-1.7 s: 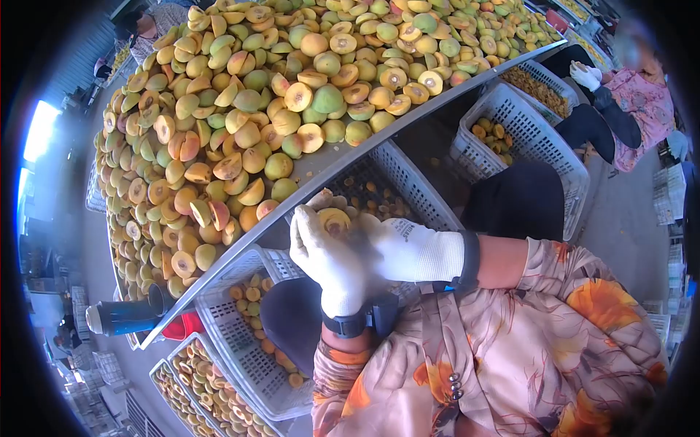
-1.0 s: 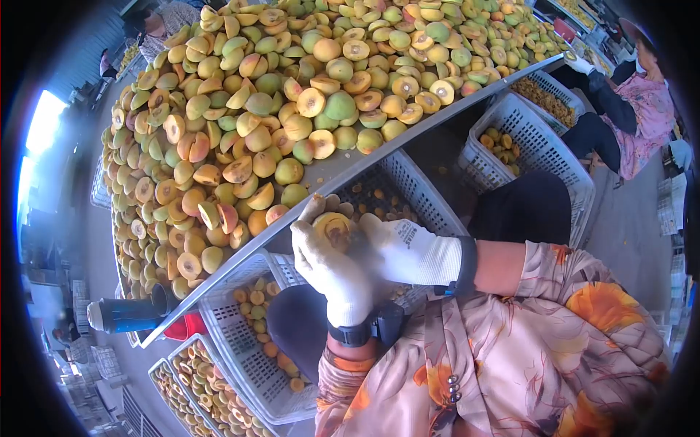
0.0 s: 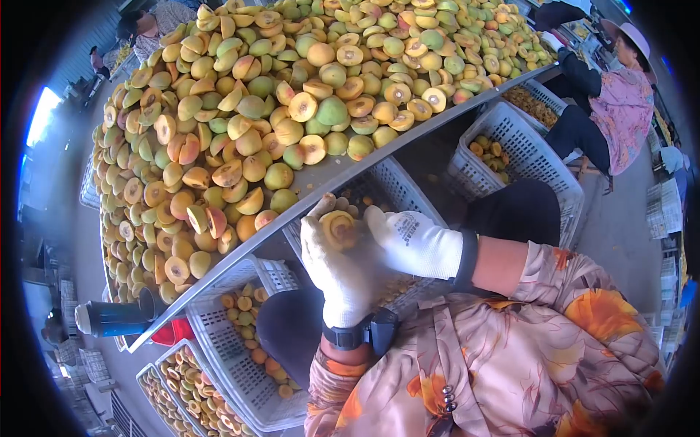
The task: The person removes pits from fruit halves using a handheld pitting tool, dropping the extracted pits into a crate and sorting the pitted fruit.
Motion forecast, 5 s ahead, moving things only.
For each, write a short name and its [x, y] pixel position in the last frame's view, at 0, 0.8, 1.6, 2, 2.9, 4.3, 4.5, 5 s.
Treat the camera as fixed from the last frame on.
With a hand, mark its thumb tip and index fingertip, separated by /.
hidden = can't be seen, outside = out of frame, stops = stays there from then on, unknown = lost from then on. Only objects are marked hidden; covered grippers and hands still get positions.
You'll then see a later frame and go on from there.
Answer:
metal pitting tool: [363, 235] [367, 246] [427, 304] [424, 280] [440, 230] [391, 296] [395, 288] [394, 282]
yellow-green peach half: [338, 228] [349, 227] [403, 284] [422, 263] hidden hidden hidden hidden
yellow peach half: hidden hidden hidden hidden hidden [372, 285] [374, 274] [383, 263]
left hand: [306, 221]/[331, 202] [317, 208]/[349, 203] [365, 250]/[420, 245] [218, 354]/[217, 348] [278, 207]/[251, 203] [336, 274]/[362, 255] [337, 264]/[364, 245] [345, 243]/[372, 227]
right hand: [372, 245]/[376, 226] [370, 266]/[373, 253] [444, 342]/[447, 331] [423, 307]/[423, 281] [440, 236]/[448, 224] [397, 330]/[385, 307] [400, 315]/[391, 296] [402, 302]/[396, 289]

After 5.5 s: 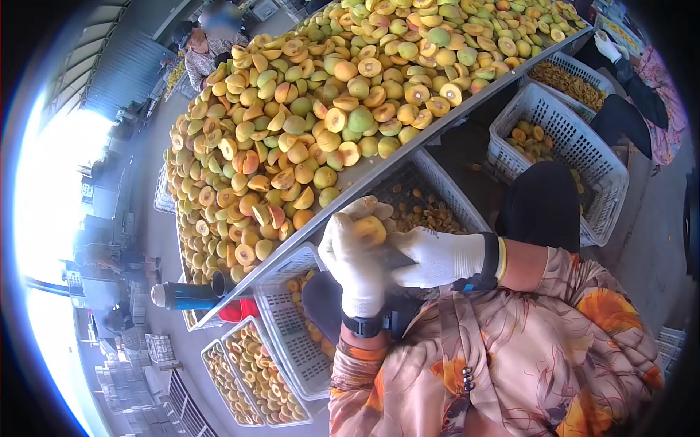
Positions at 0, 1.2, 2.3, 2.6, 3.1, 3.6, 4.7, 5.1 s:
metal pitting tool: [392, 255] [418, 237] [397, 212] [373, 226] [382, 268] [381, 259] [388, 262] [411, 244]
large orange peach half: hidden hidden [313, 188] [327, 215] [349, 254] [349, 243] [365, 232] hidden
left hand: [332, 214]/[366, 206] [314, 189]/[299, 199] [309, 185]/[310, 177] [309, 213]/[324, 186] [319, 260]/[329, 229] [310, 248]/[337, 222] [319, 225]/[370, 200] [268, 283]/[259, 281]
right hand: [396, 277]/[381, 256] [423, 242]/[425, 233] [406, 229]/[413, 212] [383, 247]/[384, 224] [380, 282]/[381, 272] [381, 272]/[383, 265] [406, 303]/[417, 295] [424, 262]/[430, 250]

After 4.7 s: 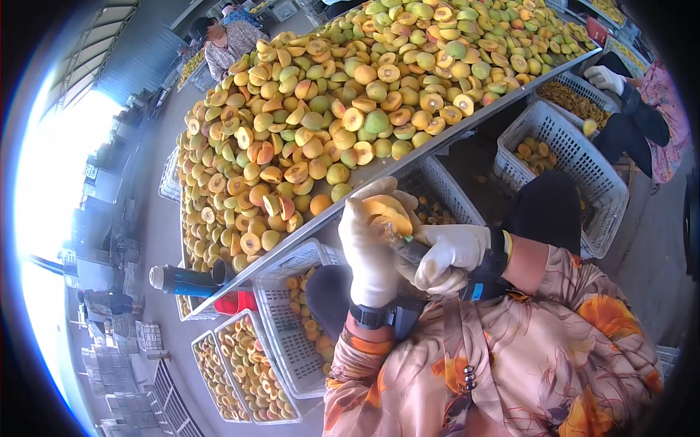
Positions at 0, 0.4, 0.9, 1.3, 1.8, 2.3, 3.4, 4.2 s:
metal pitting tool: [405, 245] [420, 241] [412, 241] [409, 242] [379, 226] [383, 255] [392, 260] [418, 247]
red-blushed peach half: hidden hidden [288, 197] [296, 201] [305, 213] [357, 239] [373, 239] hidden
left hand: [345, 202]/[391, 186] [274, 270]/[265, 268] [299, 197]/[285, 212] [302, 200]/[285, 200] [296, 210]/[307, 198] [325, 237]/[342, 218] [338, 227]/[366, 207] [282, 277]/[263, 275]
right hand: [420, 286]/[431, 278] [431, 258]/[437, 248] [421, 254]/[422, 244] [416, 260]/[414, 246] [386, 254]/[387, 232] [386, 272]/[388, 254] [394, 283]/[387, 273] [429, 265]/[434, 256]

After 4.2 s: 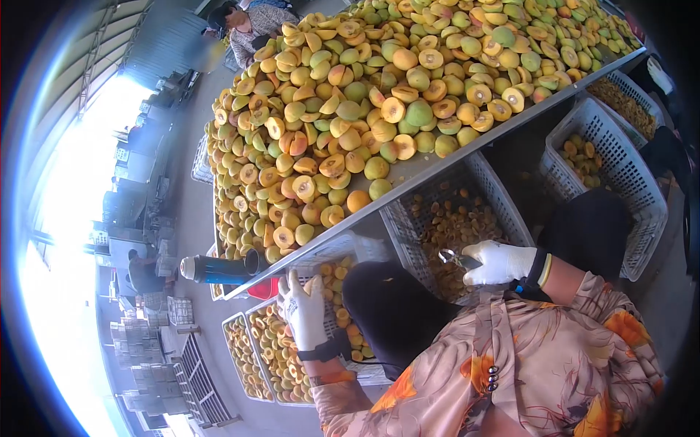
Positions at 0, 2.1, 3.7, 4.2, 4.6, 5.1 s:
metal pitting tool: [457, 259] hidden hidden hidden [551, 291] [461, 269]
deep orange peach half: [359, 201] hidden hidden hidden [534, 241] [439, 246]

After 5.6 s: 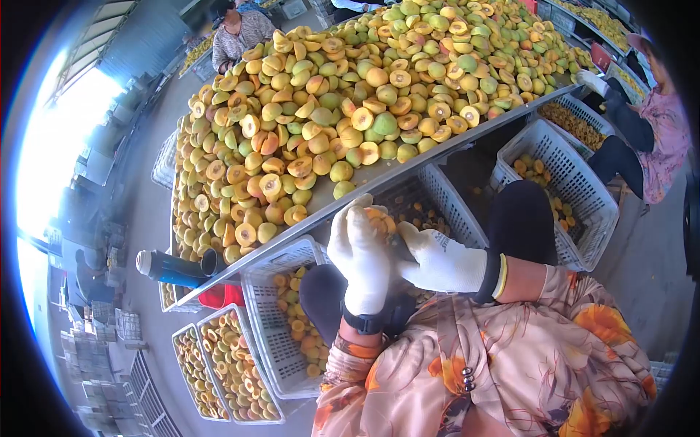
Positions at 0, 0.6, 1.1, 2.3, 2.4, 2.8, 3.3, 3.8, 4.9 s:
metal pitting tool: [398, 244] [401, 236] [406, 235] [415, 223] [417, 216] [417, 232] [430, 253] [426, 255] [429, 247]
deep orange peach half: [378, 222] [382, 208] [367, 207] hidden hidden hidden hidden hidden hidden
greenish peach half: [295, 215] [295, 215] [295, 215] [300, 196] [313, 193] [384, 230] [412, 236] [411, 234] [417, 220]
left hand: [354, 210]/[365, 198] [366, 193]/[384, 187] [331, 191]/[363, 185] [310, 202]/[296, 197] [322, 198]/[316, 188] [396, 238]/[392, 212] [400, 225]/[409, 217] [393, 220]/[409, 216] [391, 192]/[427, 202]
right hand: [395, 259]/[397, 248] [401, 266]/[393, 255] [429, 266]/[428, 265] [426, 234]/[428, 226] [423, 232]/[426, 223] [421, 253]/[424, 236] [429, 274]/[434, 250] [432, 279]/[432, 270] [442, 274]/[446, 276]

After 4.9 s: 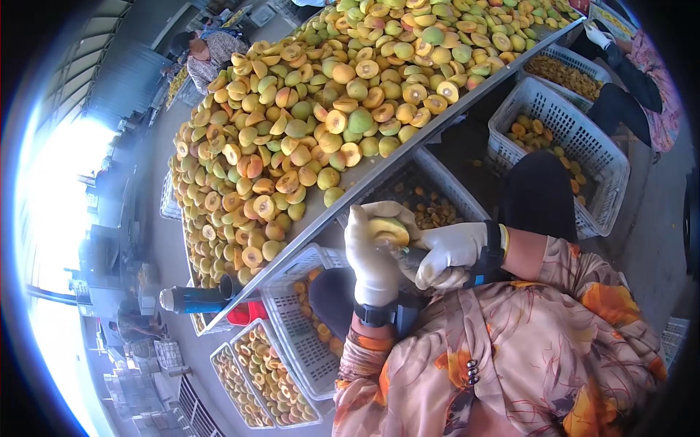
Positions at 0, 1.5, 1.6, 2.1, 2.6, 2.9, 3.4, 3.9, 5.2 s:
metal pitting tool: [405, 257] [419, 234] [419, 232] [388, 225] [387, 250] [395, 258] [387, 257] [388, 255] [416, 234]
golden peach half: [288, 182] [289, 180] [289, 180] [302, 197] [355, 243] [365, 252] [357, 244] [359, 246] [395, 227]
left hand: [351, 212]/[396, 209] [290, 177]/[276, 182] [291, 176]/[280, 181] [300, 192]/[304, 188] [329, 245]/[334, 214] [339, 243]/[354, 217] [323, 237]/[342, 212] [322, 248]/[345, 213] [379, 196]/[397, 208]
right hand: [421, 284]/[428, 283] [434, 238]/[432, 231] [432, 237]/[429, 229] [403, 240]/[407, 223] [391, 267]/[397, 253] [396, 270]/[395, 261] [383, 271]/[385, 266] [395, 267]/[392, 245] [431, 249]/[428, 229]

